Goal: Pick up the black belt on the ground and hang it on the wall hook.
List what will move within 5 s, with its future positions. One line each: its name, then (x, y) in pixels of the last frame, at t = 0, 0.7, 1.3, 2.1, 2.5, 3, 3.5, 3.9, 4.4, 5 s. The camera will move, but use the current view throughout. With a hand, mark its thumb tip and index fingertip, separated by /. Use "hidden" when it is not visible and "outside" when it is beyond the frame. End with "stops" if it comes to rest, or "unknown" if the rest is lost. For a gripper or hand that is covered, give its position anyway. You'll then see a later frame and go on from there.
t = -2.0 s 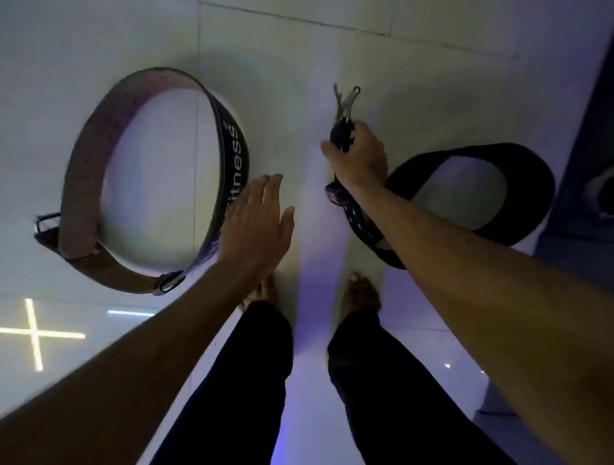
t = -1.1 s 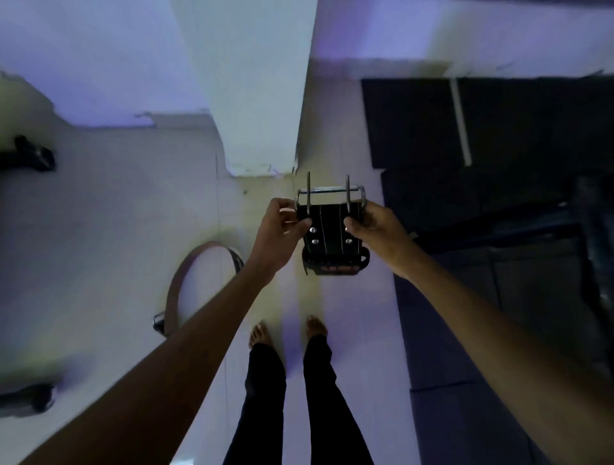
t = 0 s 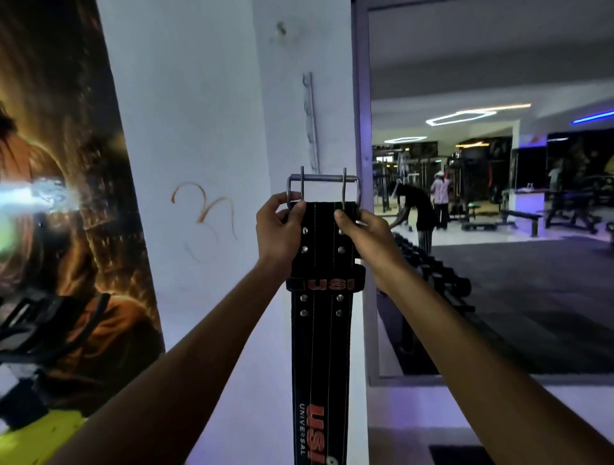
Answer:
black USI weightlifting belt: (321, 431) (307, 376) (316, 379) (312, 400) (316, 396) (323, 398) (326, 399) (326, 419) (326, 422) (368, 404)
left hand: (299, 203)/(301, 199) (270, 138)/(273, 137) (281, 151)/(283, 151) (290, 168)/(293, 167) (287, 184)/(303, 210) (322, 317)/(323, 310) (323, 323)/(324, 316) (290, 259)/(295, 257) (301, 203)/(292, 173) (322, 205)/(331, 197)
right hand: (336, 211)/(332, 214) (315, 324)/(317, 319) (325, 296)/(326, 291) (332, 160)/(330, 166) (328, 148)/(328, 152) (344, 164)/(343, 166) (343, 165)/(341, 167) (343, 193)/(343, 195) (342, 197)/(359, 190) (358, 195)/(356, 190)

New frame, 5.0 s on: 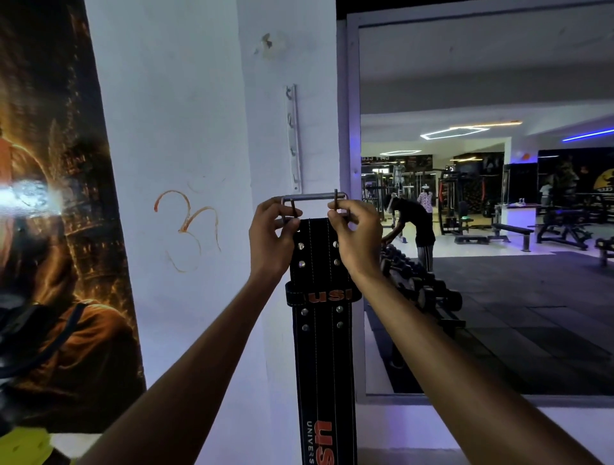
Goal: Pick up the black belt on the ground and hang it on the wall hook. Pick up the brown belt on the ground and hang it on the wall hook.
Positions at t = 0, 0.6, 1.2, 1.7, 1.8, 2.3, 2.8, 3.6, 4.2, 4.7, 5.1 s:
black USI weightlifting belt: (327, 446) (308, 398) (291, 351) (306, 332) (308, 330) (304, 326) (302, 332) (289, 414) stops
left hand: (293, 222)/(300, 215) (279, 212)/(282, 209) (274, 201)/(276, 195) (277, 189)/(279, 184) (278, 187)/(276, 178) (283, 187)/(276, 173) (282, 191)/(281, 189) (270, 226)/(263, 216) outside outside outside
right hand: (331, 212)/(330, 208) (316, 210)/(315, 201) (302, 198)/(302, 196) (305, 180)/(306, 176) (305, 179)/(306, 174) (306, 182)/(309, 175) (307, 189)/(314, 175) (307, 236)/(302, 223) outside outside outside

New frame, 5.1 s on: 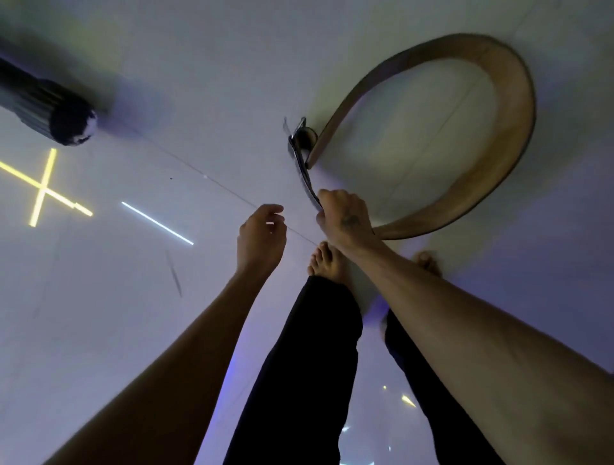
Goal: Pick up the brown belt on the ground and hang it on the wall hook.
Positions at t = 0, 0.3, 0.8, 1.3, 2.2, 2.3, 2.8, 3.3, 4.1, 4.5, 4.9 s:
brown-lined Rishi Fitness belt: (511, 129) (529, 151) outside hidden hidden hidden hidden hidden hidden hidden hidden
left hand: (276, 221)/(282, 209) (350, 166)/(360, 203) unknown
right hand: (325, 209)/(327, 207) (423, 242)/(418, 230) unknown

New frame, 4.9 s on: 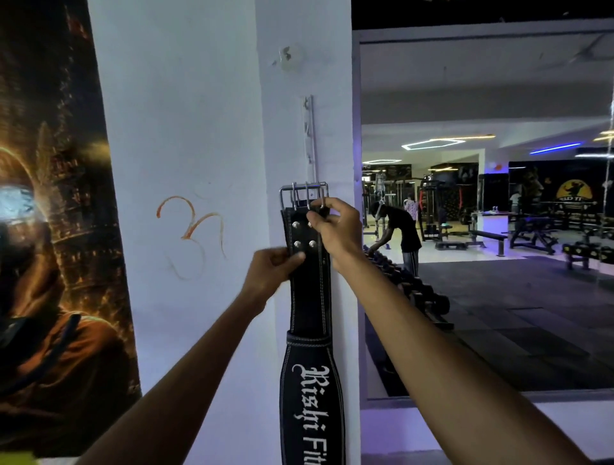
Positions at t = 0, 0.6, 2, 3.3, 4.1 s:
brown-lined Rishi Fitness belt: (313, 431) (328, 426) (344, 400) (314, 277) (319, 271)
left hand: (302, 257)/(304, 258) (317, 372)/(312, 373) (313, 193)/(313, 178) (305, 141)/(299, 136) (303, 138)/(299, 141)
right hand: (308, 217)/(311, 206) (321, 211)/(323, 201) (333, 197)/(338, 180) (311, 129)/(321, 128) (309, 134)/(319, 131)

